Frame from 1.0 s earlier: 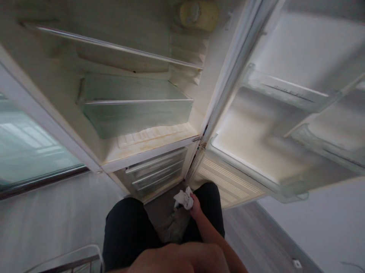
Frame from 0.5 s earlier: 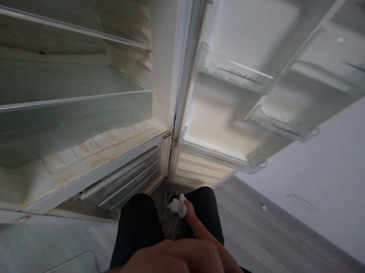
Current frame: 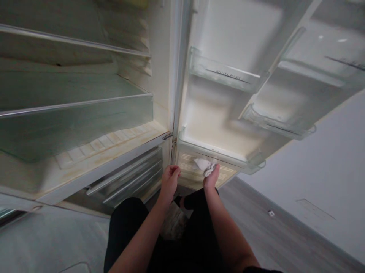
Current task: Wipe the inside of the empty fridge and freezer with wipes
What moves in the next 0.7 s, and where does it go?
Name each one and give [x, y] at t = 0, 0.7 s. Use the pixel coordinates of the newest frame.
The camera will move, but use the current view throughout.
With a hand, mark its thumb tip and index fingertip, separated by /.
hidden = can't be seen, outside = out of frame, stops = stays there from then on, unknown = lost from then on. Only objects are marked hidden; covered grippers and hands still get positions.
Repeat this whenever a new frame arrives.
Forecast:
cream ribbed freezer door: [200, 173] [209, 169]
left hand: [180, 167]/[179, 169] [194, 157]/[199, 151]

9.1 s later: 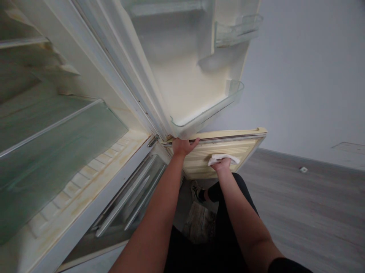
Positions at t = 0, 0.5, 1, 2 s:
crumpled white wipe: [222, 159] [197, 162] [194, 165] [191, 166]
right hand: [221, 155]/[219, 151] [194, 160]/[192, 156] [190, 162]/[188, 161] [188, 163]/[186, 161]

